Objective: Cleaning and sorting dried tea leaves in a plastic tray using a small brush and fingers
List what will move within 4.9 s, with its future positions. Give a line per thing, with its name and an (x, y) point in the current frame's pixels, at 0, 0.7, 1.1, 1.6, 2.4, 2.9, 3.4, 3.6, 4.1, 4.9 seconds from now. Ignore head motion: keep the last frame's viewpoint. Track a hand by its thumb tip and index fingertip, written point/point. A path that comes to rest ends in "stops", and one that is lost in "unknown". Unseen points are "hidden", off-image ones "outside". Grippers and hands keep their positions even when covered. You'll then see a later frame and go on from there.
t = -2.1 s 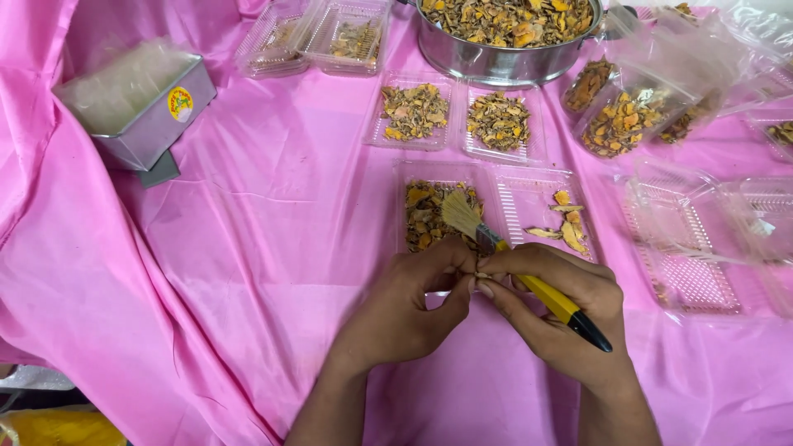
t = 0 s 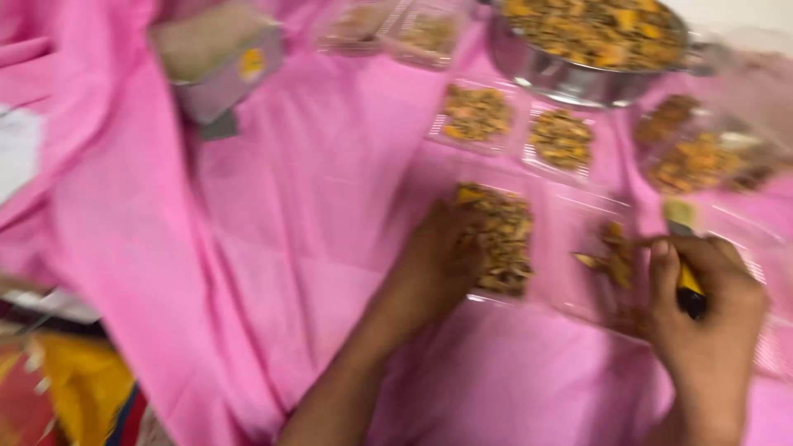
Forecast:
yellow-handled brush: (685, 258) (475, 226) (529, 215) (533, 225) (532, 260) (551, 300) (547, 308) (529, 293) (547, 311) (533, 264)
yellow-brown dried leaf piece: hidden hidden hidden hidden (489, 261) (467, 241) (464, 230) (461, 231) (463, 228) (483, 266)
left hand: (478, 251)/(493, 215) (423, 250)/(438, 243) (427, 247)/(444, 237) (453, 259)/(460, 250) (470, 269)/(484, 272) (453, 247)/(462, 242) (450, 238)/(460, 230) (448, 238)/(458, 232) (449, 237)/(458, 227) (471, 265)/(475, 281)
right hand: (662, 254)/(653, 243) (457, 270)/(440, 265) (487, 251)/(478, 236) (492, 258)/(486, 249) (508, 258)/(495, 253) (577, 299)/(538, 272) (573, 328)/(540, 282) (549, 299)/(517, 270) (575, 341)/(536, 287) (498, 282)/(500, 258)

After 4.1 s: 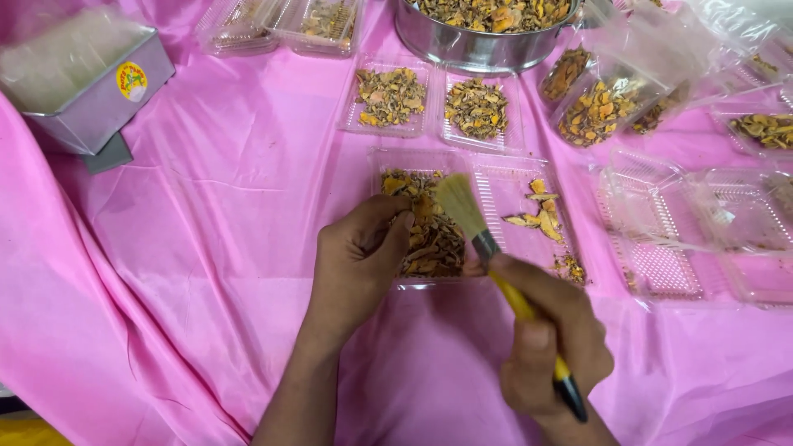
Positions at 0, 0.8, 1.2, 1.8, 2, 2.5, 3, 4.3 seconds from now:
yellow-handled brush: (506, 285) (489, 238) (491, 242) (521, 303) (535, 277) (463, 292) (488, 233) (472, 221)
yellow-brown dried leaf piece: (421, 208) (441, 246) (447, 254) (408, 224) (405, 221) (387, 212) (443, 238) hidden
left hand: (407, 219)/(417, 208) (431, 246)/(436, 262) (442, 254)/(457, 246) (410, 230)/(395, 248) (396, 228)/(384, 248) (383, 223)/(387, 232) (430, 244)/(441, 235) (410, 230)/(420, 218)
right hand: (531, 312)/(495, 262) (457, 260)/(456, 235) (459, 258)/(455, 243) (536, 323)/(517, 277) (533, 286)/(516, 252) (469, 304)/(448, 274) (462, 243)/(454, 234) (450, 261)/(432, 257)

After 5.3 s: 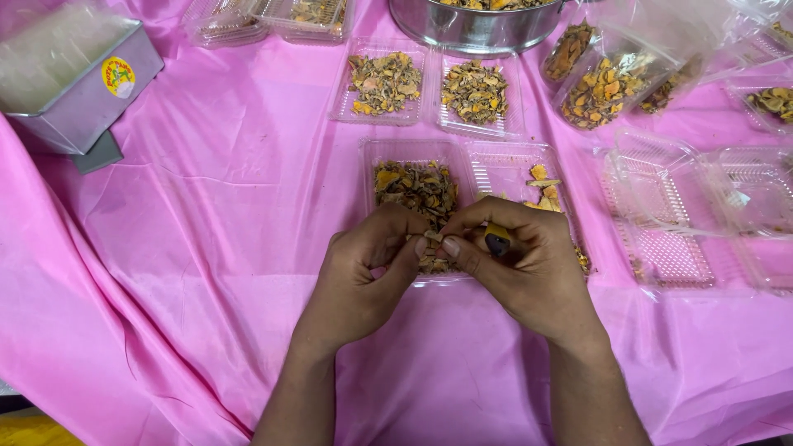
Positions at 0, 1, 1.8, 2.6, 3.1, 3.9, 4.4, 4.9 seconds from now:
yellow-handled brush: (497, 235) (507, 274) (478, 283) (519, 266) (453, 231) (448, 249) (532, 286) (458, 209)
narrow tan dried leaf piece: (432, 235) (402, 219) (388, 221) (392, 220) (421, 229) (416, 241) (394, 213) (415, 218)
left hand: (424, 242)/(433, 237) (403, 229)/(399, 238) (391, 232)/(394, 231) (387, 226)/(385, 237) (408, 236)/(412, 245) (409, 240)/(408, 249) (385, 225)/(387, 231) (405, 227)/(413, 213)
right hand: (443, 242)/(443, 239) (502, 284)/(512, 256) (476, 289)/(474, 259) (500, 263)/(489, 242) (429, 248)/(430, 235) (436, 262)/(429, 239) (527, 296)/(511, 255) (441, 230)/(431, 211)

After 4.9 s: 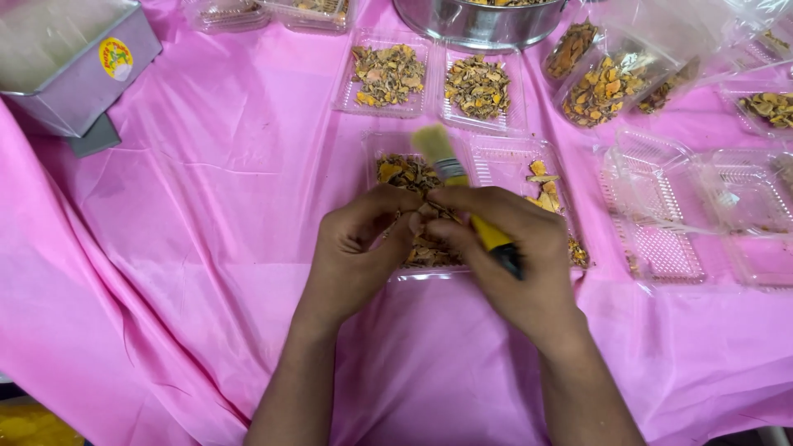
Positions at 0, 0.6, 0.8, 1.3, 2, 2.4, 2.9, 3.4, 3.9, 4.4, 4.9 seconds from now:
yellow-handled brush: (468, 202) (506, 189) (446, 195) (441, 199) (485, 194) (481, 197) (517, 225) (508, 260) (490, 283) (451, 217) (465, 216)
narrow tan dried leaf piece: (424, 211) (480, 192) (502, 185) stops
flat yellow-orange dried leaf piece: hidden hidden hidden hidden (424, 212) (418, 208) (409, 204) (409, 198) (399, 199) (412, 215) (432, 235)
left hand: (413, 219)/(421, 206) (376, 198)/(386, 200) (377, 199)/(383, 203) (387, 203)/(394, 208) (413, 219)/(423, 211) (409, 217)/(415, 220) (399, 211)/(396, 224) (396, 206)/(392, 221) (388, 206)/(385, 220) (400, 220)/(399, 234) (420, 234)/(427, 236)
right hand: (450, 222)/(441, 203) (513, 238)/(438, 201) (424, 244)/(405, 247) (409, 251)/(397, 245) (431, 212)/(427, 209) (424, 211)/(422, 206) (551, 233)/(537, 178) (537, 280)/(504, 242) (498, 276)/(473, 258) (434, 238)/(425, 221) (438, 231)/(436, 220)

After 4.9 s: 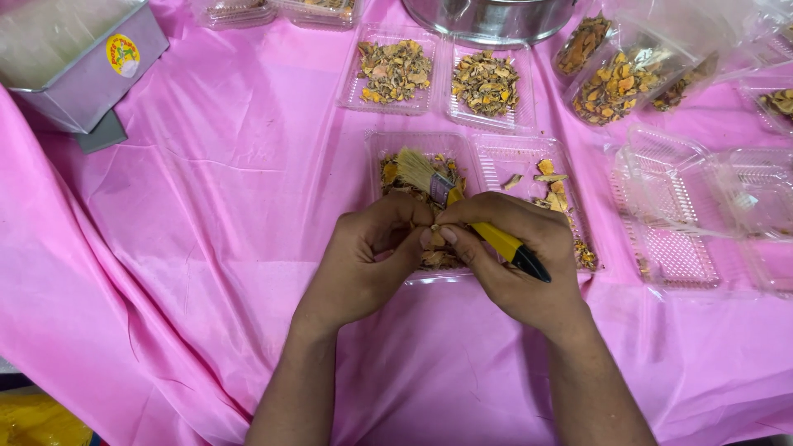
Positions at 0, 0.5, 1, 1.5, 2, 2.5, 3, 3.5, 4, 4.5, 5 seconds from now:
yellow-handled brush: (471, 214) (495, 279) (501, 215) (579, 151) (436, 191) (473, 191) (497, 165) (471, 181) (463, 190) (470, 198) (477, 209)
flat yellow-orange dried leaf piece: (436, 233) (406, 200) (419, 206) (538, 168) hidden hidden hidden hidden hidden hidden hidden
reddish-orange dried leaf piece: (424, 220) (424, 220) (424, 220) (424, 220) (427, 213) (430, 206) (414, 190) (342, 194) (331, 185) stops
left hand: (425, 232)/(432, 233) (395, 208)/(397, 215) (407, 208)/(417, 207) (387, 197)/(393, 196) (385, 204)/(391, 198) (421, 220)/(425, 215) (401, 204)/(404, 203) (363, 199)/(363, 187) (399, 211)/(404, 206) (417, 225)/(429, 226) (417, 228)/(426, 233)
right hand: (443, 229)/(441, 218) (503, 280)/(474, 253) (484, 229)/(463, 208) (543, 156)/(545, 154) (429, 227)/(413, 223) (436, 206)/(436, 193) (476, 179)/(452, 169) (445, 238)/(435, 231) (441, 236)/(430, 238) (425, 220)/(424, 206) (429, 227)/(428, 214)

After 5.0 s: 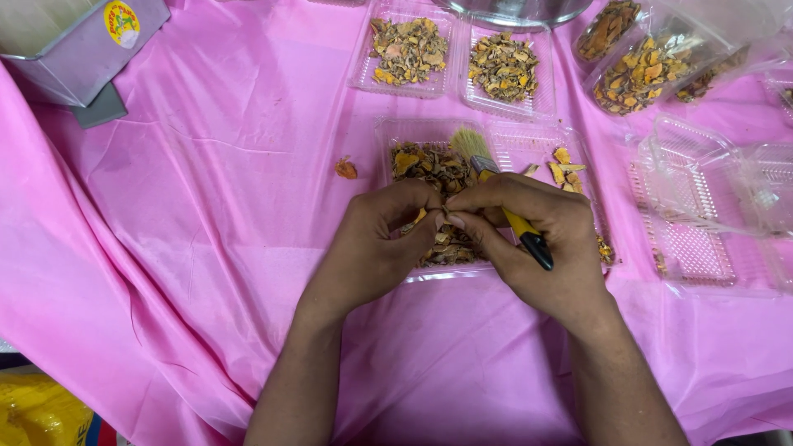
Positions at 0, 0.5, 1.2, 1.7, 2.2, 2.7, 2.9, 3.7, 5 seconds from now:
yellow-handled brush: (502, 198) (517, 195) (501, 273) (475, 205) (503, 219) (573, 221) (519, 278) (545, 178) (485, 150)
pale yellow dried leaf piece: (444, 212) (430, 206) (420, 185) (435, 213) (463, 222) (447, 196) (430, 185) (502, 178) hidden
bright yellow dried leaf piece: (404, 161) (404, 161) (404, 161) (404, 161) (404, 161) (404, 161) (404, 161) (404, 161) (423, 174)
left hand: (436, 216)/(446, 221) (425, 220)/(420, 223) (415, 198)/(413, 206) (428, 215)/(428, 227) (450, 229)/(462, 229) (434, 217)/(436, 213) (423, 202)/(420, 211) (425, 198)/(431, 189) (405, 187)/(413, 182)
right hand: (450, 215)/(450, 201) (491, 210)/(465, 168) (511, 284)/(476, 254) (453, 226)/(447, 204) (472, 224)/(469, 212) (558, 217)/(564, 189) (520, 270)/(506, 235) (505, 184)/(502, 182) (438, 187)/(430, 182)

